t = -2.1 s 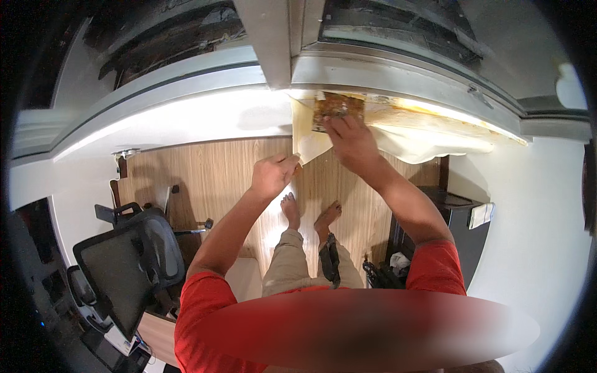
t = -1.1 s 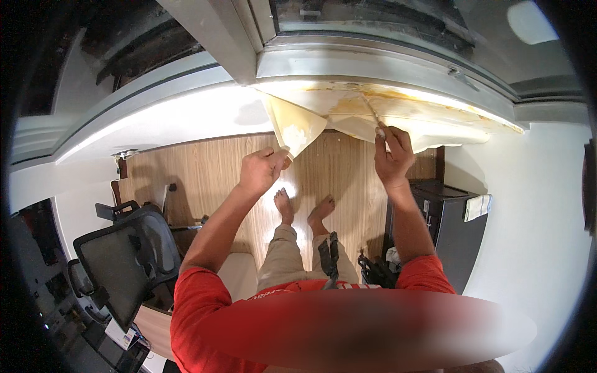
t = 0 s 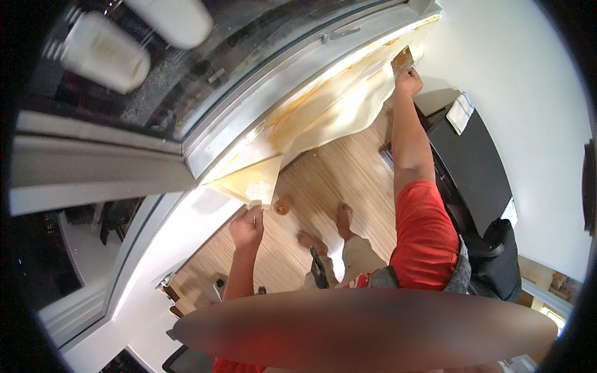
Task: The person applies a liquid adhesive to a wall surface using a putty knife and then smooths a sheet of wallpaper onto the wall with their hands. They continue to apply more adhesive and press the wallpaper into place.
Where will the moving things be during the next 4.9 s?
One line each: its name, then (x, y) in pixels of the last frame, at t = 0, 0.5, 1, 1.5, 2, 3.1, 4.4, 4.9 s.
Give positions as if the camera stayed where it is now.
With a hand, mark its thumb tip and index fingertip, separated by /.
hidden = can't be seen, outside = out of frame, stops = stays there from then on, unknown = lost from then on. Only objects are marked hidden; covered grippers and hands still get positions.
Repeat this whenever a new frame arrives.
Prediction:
glue-stained metal putty knife: (402, 62) (425, 39) (389, 55) (326, 103) (283, 141) (271, 152) (275, 142) (280, 155)
left hand: (260, 209)/(258, 206) (252, 215)/(249, 211) (247, 222)/(245, 219) (251, 210)/(251, 207) (249, 211)/(248, 207) (251, 215)/(253, 210) (257, 215)/(259, 208) (261, 213)/(263, 206)
right hand: (403, 64)/(408, 68) (426, 44)/(428, 42) (389, 62)/(392, 62) (328, 111)/(329, 108) (287, 151)/(289, 147) (275, 142)/(280, 138) (277, 136)/(281, 132) (285, 152)/(287, 147)

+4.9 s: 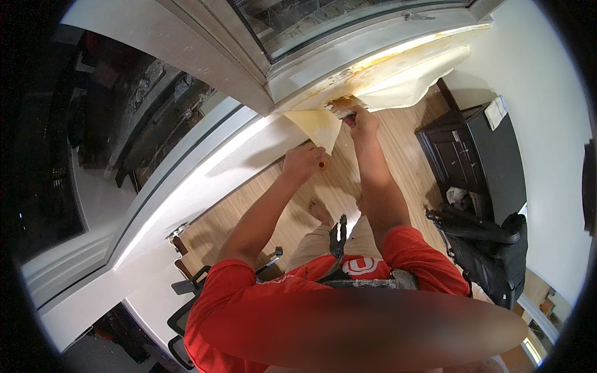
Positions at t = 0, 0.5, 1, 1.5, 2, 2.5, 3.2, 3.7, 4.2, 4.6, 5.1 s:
glue-stained metal putty knife: (346, 106) (320, 100) (368, 90) (328, 109) (345, 87) (422, 84) (464, 71) (469, 70) (477, 69) (471, 82) (441, 125)
white wallpaper sheet with cream backing: (316, 125) (318, 126) (320, 124) (319, 125) (320, 122) (318, 112) (336, 95) (322, 107) (326, 112) (325, 118) (325, 118)
left hand: (321, 156)/(323, 150) (324, 156)/(324, 151) (324, 153)/(326, 148) (324, 153)/(325, 148) (325, 149)/(330, 144) (334, 127)/(335, 124) (329, 94)/(322, 87) (328, 116)/(320, 102) (328, 126)/(318, 101) (326, 154)/(305, 133) (312, 195)/(294, 178)
right hand: (352, 104)/(354, 101) (334, 90)/(334, 88) (377, 88)/(378, 88) (342, 111)/(339, 106) (351, 87)/(353, 83) (416, 94)/(418, 94) (462, 78)/(457, 77) (469, 79)/(462, 78) (473, 80)/(467, 80) (467, 96)/(460, 92) (440, 140)/(436, 133)

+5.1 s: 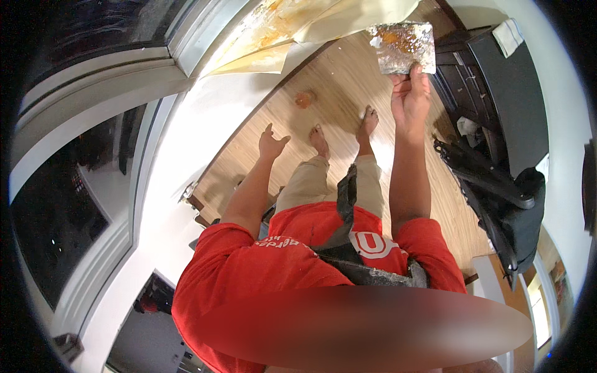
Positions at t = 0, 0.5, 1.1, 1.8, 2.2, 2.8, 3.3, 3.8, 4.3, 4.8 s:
glue-stained metal putty knife: (404, 48) (333, 91) (303, 103) stops
left hand: (289, 138)/(269, 124) (295, 140)/(281, 125) (295, 177)/(285, 166) (296, 164)/(284, 154) (295, 161)/(284, 152) (293, 154)/(283, 144) (293, 149)/(283, 140) (292, 134)/(284, 126) (305, 121)/(296, 113) (303, 82)/(300, 70)
right hand: (418, 67)/(412, 57) (347, 97)/(343, 96) (309, 102)/(312, 107) (308, 100)/(316, 100) (310, 100)/(314, 103) (310, 100)/(317, 101) (311, 97)/(315, 103) (331, 89)/(328, 96) (355, 76)/(350, 80) (339, 53)/(336, 53)

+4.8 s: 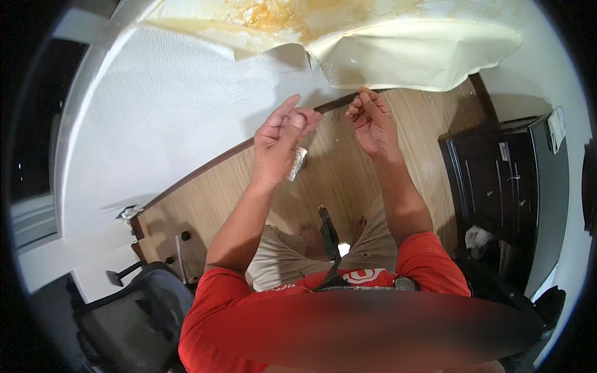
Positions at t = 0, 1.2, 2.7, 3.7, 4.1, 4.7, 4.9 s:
white wallpaper sheet with cream backing: (233, 65) (233, 65) (237, 62) (229, 51) (217, 49) (232, 42) (230, 34)
left hand: (296, 118)/(299, 97) (355, 224)/(375, 184) (247, 63)/(253, 38) (248, 80)/(240, 54) (212, 61)/(173, 43) (239, 34)/(187, 8) (251, 29)/outside
right hand: (368, 96)/(363, 94) (453, 81)/(412, 47) (265, 98)/(269, 63) (252, 82)/(251, 56) (270, 22)/(279, 8) outside outside

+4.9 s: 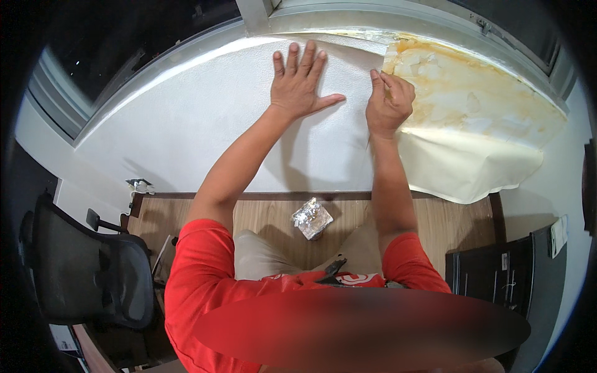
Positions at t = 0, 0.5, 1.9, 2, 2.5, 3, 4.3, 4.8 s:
white wallpaper sheet with cream backing: (331, 91) (324, 94) (344, 101) (346, 102) (348, 97) (345, 92) (344, 91) (340, 93)
left hand: (340, 98)/(322, 49) (356, 95)/(334, 44) (349, 89)/(326, 41) (350, 89)/(326, 40) (345, 75)/(339, 38) (343, 68)/(345, 37) (350, 77)/(343, 36) (353, 80)/(342, 36)
right hand: (372, 75)/(378, 75) (374, 69)/(379, 71) (319, 123)/(336, 101) (320, 121)/(338, 99) (323, 109)/(346, 87) (323, 103)/(337, 80) (330, 64)/(349, 33) (333, 59)/(350, 28)

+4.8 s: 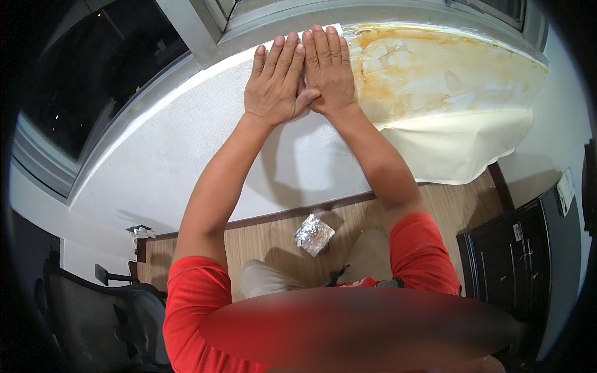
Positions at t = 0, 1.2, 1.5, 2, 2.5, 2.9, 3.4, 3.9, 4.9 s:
white wallpaper sheet with cream backing: (305, 110) (291, 115) (293, 120) (292, 117) (293, 117) (292, 120) (298, 117) (298, 120) (295, 126)
left hand: (320, 88)/(299, 43) (261, 76)/(254, 56) (263, 74)/(257, 55) (273, 83)/(259, 53) (269, 81)/(252, 53) (270, 81)/(253, 52) (279, 117)/(264, 80) (292, 134)/(269, 88) (290, 131)/(267, 87)
right hand: (295, 71)/(305, 33) (292, 59)/(310, 38) (303, 54)/(306, 33) unknown

